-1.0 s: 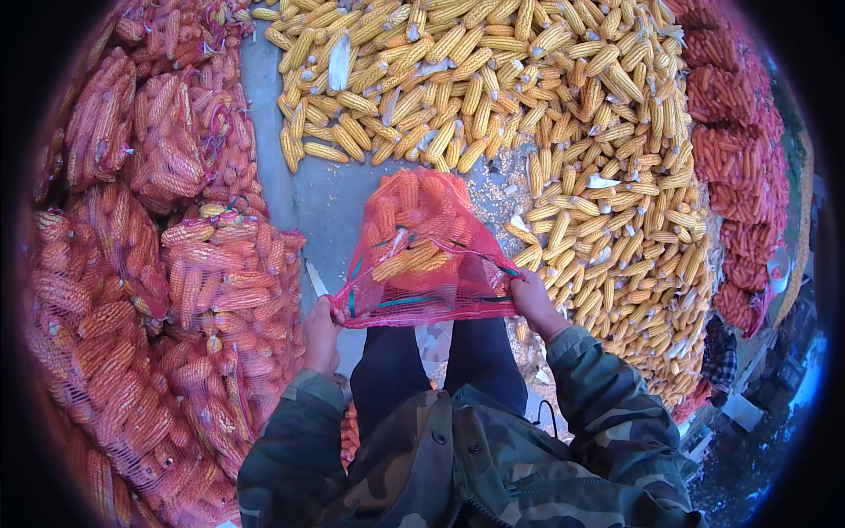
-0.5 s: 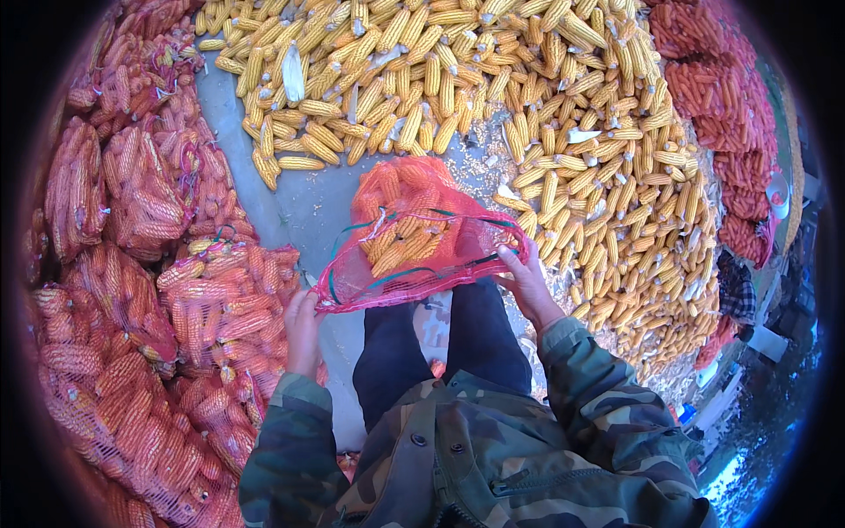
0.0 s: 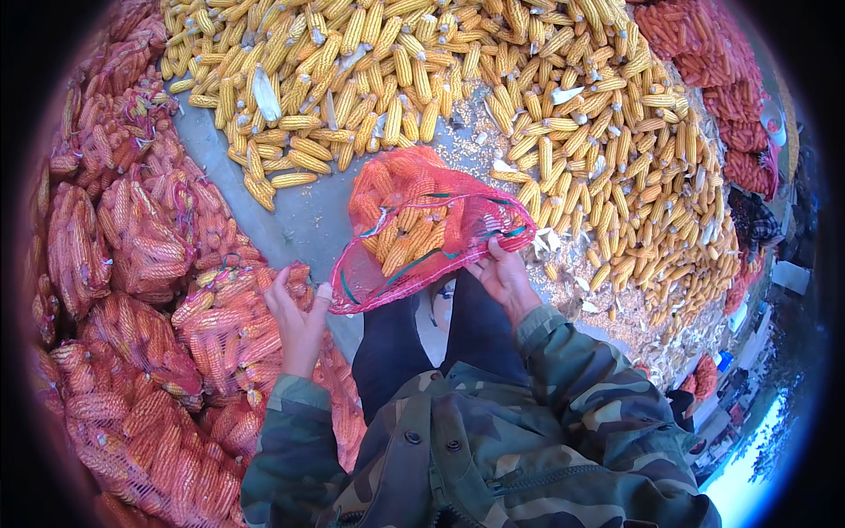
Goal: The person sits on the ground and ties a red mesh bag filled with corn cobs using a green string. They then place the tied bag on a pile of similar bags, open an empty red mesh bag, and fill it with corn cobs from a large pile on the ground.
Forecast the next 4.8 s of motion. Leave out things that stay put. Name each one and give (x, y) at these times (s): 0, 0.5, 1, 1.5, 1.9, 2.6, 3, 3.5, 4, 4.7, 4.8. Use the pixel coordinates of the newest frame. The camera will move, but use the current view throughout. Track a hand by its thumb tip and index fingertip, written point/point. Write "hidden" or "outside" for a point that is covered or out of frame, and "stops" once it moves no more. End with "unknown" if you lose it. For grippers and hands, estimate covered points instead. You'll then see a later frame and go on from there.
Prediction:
red mesh bag partly filled with corn: (420, 227) (421, 229) (436, 223) (430, 221) (410, 211) (404, 203) (401, 198) (415, 207) (422, 199) (402, 214) (403, 214)
left hand: (319, 281)/(303, 268) (286, 352)/(325, 343) (304, 291)/(336, 309) (391, 217)/(377, 202) (329, 173)/(343, 171) (400, 231)/(398, 228) (373, 196)/(388, 193) (311, 239)/(313, 238) (395, 202)/(388, 204) (315, 228)/(327, 214) (317, 229)/(328, 216)
right hand: (492, 237)/(483, 230) (522, 237)/(538, 207) (537, 233)/(545, 201) (441, 262)/(444, 247) (524, 275)/(508, 267) (428, 221)/(424, 209) (400, 222)/(398, 213) (512, 151)/(503, 155) (462, 199)/(447, 201) (476, 187)/(481, 178) (475, 183)/(480, 176)

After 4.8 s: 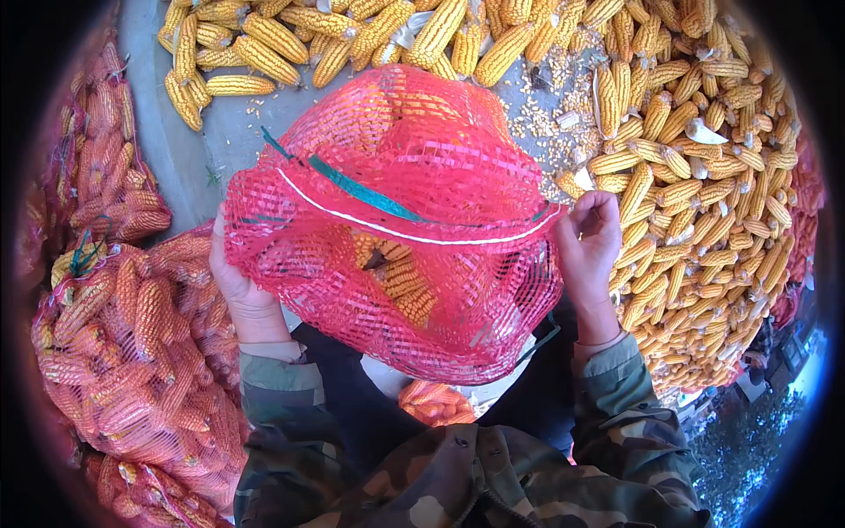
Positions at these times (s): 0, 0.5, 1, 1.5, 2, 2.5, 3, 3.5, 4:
red mesh bag partly filled with corn: (396, 227) (386, 237) (400, 209) (397, 172) (385, 232) (386, 205) (410, 287) (421, 210) (454, 342)
left hand: (211, 210)/(242, 181) (171, 233)/(187, 182) (314, 212)/(323, 186) (455, 192)/(355, 137) (238, 253)/(255, 217) (163, 256)/(170, 236) (179, 294)/(128, 244) (307, 62)/(322, 79) (359, 239)/(289, 101)
right hand: (556, 208)/(572, 200) (450, 245)/(534, 160) (508, 163)/(484, 143) (509, 157)/(491, 142) (508, 178)/(483, 170) (581, 132)/(561, 115) (591, 261)/(588, 229) (526, 229)/(501, 209) (574, 342)/(652, 289)

